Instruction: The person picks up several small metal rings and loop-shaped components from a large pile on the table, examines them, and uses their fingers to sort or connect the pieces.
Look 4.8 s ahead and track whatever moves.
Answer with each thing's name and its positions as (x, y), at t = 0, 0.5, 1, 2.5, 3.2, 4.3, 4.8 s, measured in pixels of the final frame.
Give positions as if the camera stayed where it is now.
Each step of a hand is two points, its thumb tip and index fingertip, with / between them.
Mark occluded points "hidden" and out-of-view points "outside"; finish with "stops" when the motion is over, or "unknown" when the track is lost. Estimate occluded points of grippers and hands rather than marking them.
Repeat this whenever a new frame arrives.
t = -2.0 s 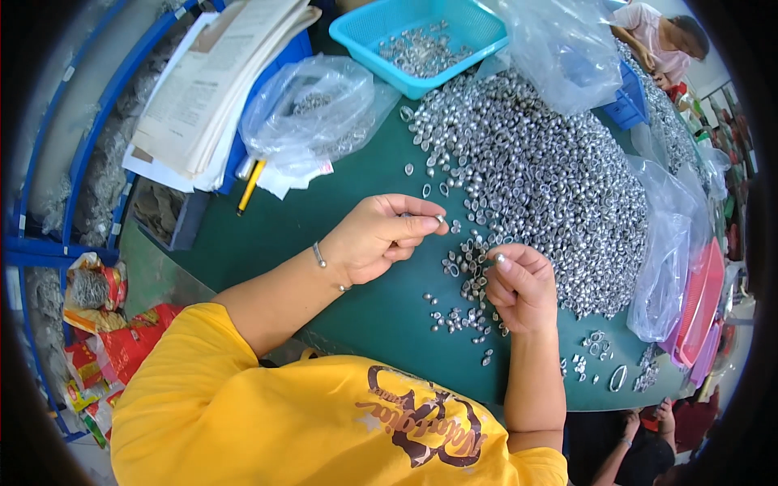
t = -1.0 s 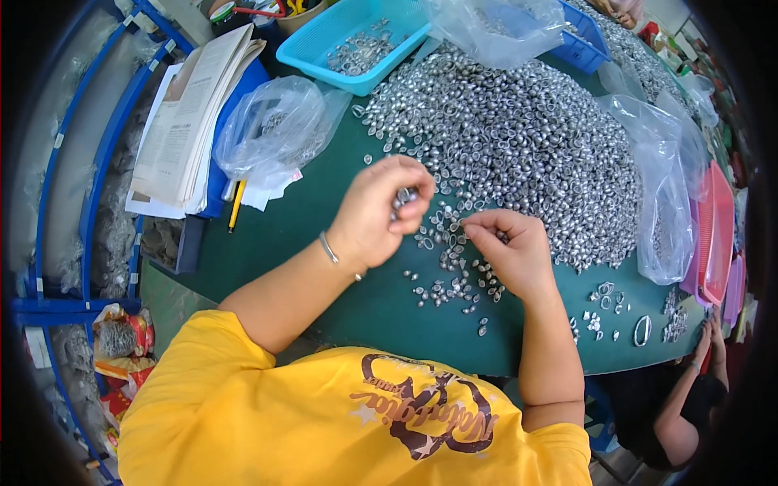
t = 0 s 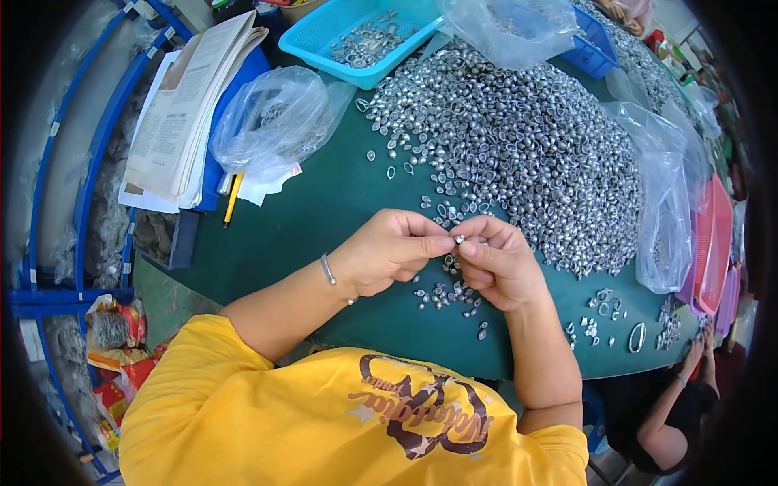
handful of small silver metal pieces: (425, 245) (433, 265) (451, 256) hidden hidden hidden hidden
left hand: (446, 240)/(450, 245) (438, 225)/(464, 235) (443, 210)/(486, 220) (470, 291)/(474, 279) (465, 307)/(476, 299) (464, 332)/(478, 340) (462, 330)/(476, 340)
right hand: (466, 245)/(459, 234) (495, 239)/(487, 228) (565, 211)/(557, 189) (479, 326)/(480, 320) (503, 324)/(501, 314) (475, 254)/(469, 244) (507, 256)/(503, 244)

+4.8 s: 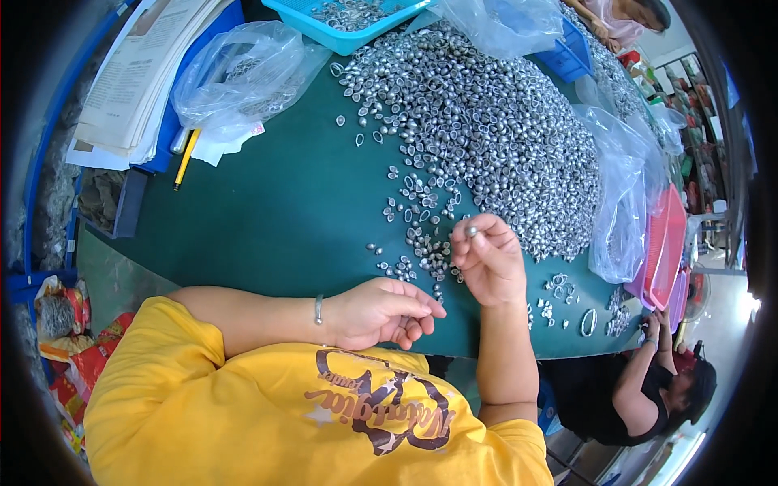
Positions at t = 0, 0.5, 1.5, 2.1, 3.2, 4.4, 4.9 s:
left hand: (426, 307)/(440, 317) (427, 309)/(441, 317) (429, 298)/(439, 309) (400, 243)/(416, 248) (420, 180)/(416, 178) (416, 189)/(421, 188) (434, 179)/(430, 172)
right hand: (475, 233)/(471, 221) (442, 234)/(443, 228) (429, 244)/(426, 240) (429, 215)/(427, 210) (458, 207)/(457, 200) (481, 197)/(474, 197) (448, 185)/(449, 182)

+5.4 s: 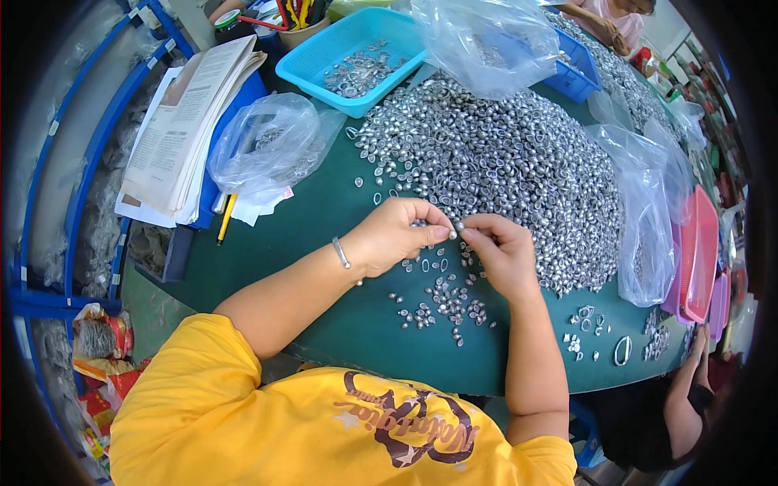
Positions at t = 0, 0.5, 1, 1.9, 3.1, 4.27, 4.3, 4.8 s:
left hand: (446, 230)/(446, 232) (405, 198)/(420, 199) (441, 219)/(437, 218) (427, 212)/(430, 214) (413, 159)/(412, 160) (422, 204)/(420, 198) (424, 205)/(421, 200) (412, 191)/(411, 188)
right hand: (467, 232)/(464, 225) (458, 220)/(459, 220) (465, 221)/(462, 228) (440, 226)/(440, 217) (457, 232)/(462, 232) (456, 198)/(458, 203) (457, 199)/(458, 205) (487, 206)/(486, 216)

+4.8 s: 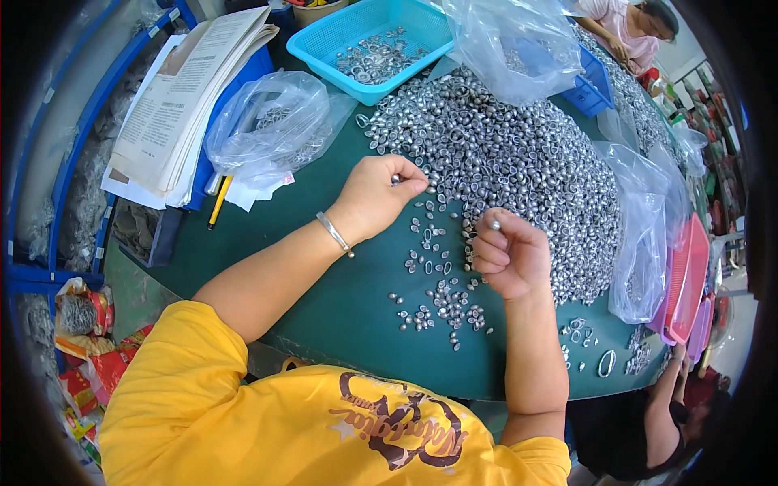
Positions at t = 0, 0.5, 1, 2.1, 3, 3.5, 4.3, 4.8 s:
handful of small silver metal pieces: (396, 180) hidden hidden (385, 211) (392, 220) hidden hidden hidden
left hand: (422, 189)/(420, 185) (436, 205)/(432, 200) (416, 204)/(425, 198) (393, 191)/(403, 187) (417, 205)/(417, 205) (448, 202)/(444, 200) (449, 245)/(449, 252) (445, 241)/(449, 259)
right hand: (499, 214)/(497, 224) (461, 201)/(459, 198) (495, 215)/(492, 211) (478, 198)/(475, 201) (465, 252)/(470, 246) (474, 242)/(478, 235) (455, 258)/(462, 243) (456, 261)/(462, 248)

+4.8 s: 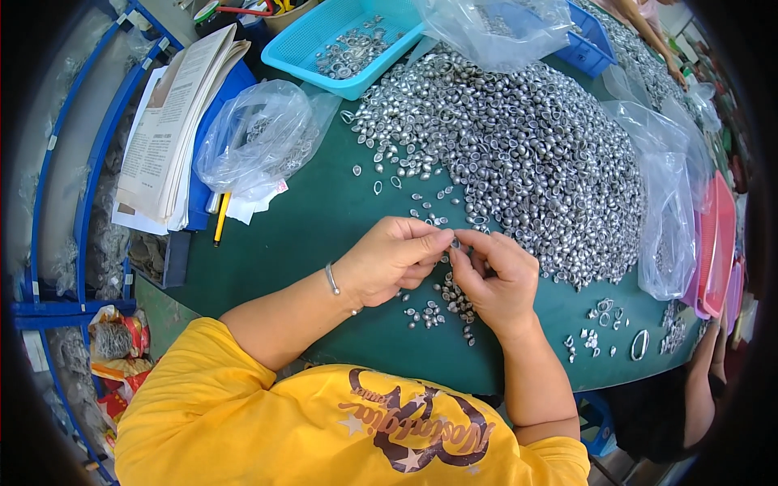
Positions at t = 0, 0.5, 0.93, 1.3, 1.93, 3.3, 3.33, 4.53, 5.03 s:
handful of small silver metal pieces: hidden hidden hidden hidden hidden hidden hidden (547, 273) (534, 250)
left hand: (444, 230)/(450, 249) (446, 229)/(447, 249) (430, 224)/(433, 245) (429, 225)/(430, 245) (432, 222)/(448, 227) (423, 207)/(436, 222) (423, 207)/(436, 222) (424, 210)/(437, 224) (428, 212)/(442, 223)
right hand: (458, 251)/(461, 236) (461, 246)/(460, 235) (637, 242)/(633, 238) (715, 182)/(708, 184) (716, 160)/(712, 168) (525, 243)/(523, 234) (523, 246)/(520, 237) (548, 249)/(537, 251) (503, 244)/(504, 236)

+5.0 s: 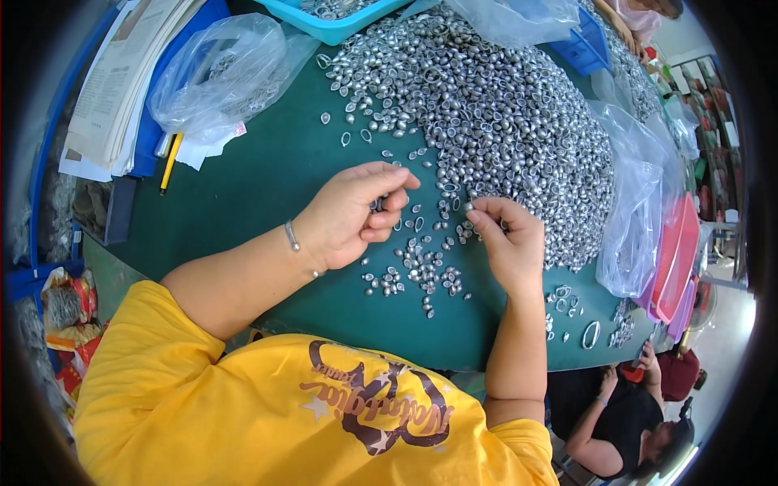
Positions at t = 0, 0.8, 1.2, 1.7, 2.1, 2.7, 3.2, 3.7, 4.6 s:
handful of small silver metal pieces: (378, 204) (389, 227) (389, 223) (389, 221) (388, 219) hidden hidden hidden hidden
handful of small silver metal pieces: (503, 226) (502, 242) (517, 253) (491, 244) (533, 228) (511, 233) (492, 237) hidden hidden
left hand: (400, 171)/(414, 185) (416, 206)/(431, 214) (413, 202)/(429, 209) (413, 200)/(428, 206) (413, 198)/(428, 204) (417, 201)/(432, 207) (432, 218)/(437, 225) (385, 35)/(393, 45) (400, 140)/(395, 129)
right hand: (472, 215)/(474, 208) (474, 237)/(470, 237) (517, 226)/(500, 237) (465, 237)/(467, 227) (529, 207)/(515, 198) (478, 201)/(476, 195) (453, 230)/(452, 215) (482, 187)/(483, 183) (476, 199)/(481, 192)

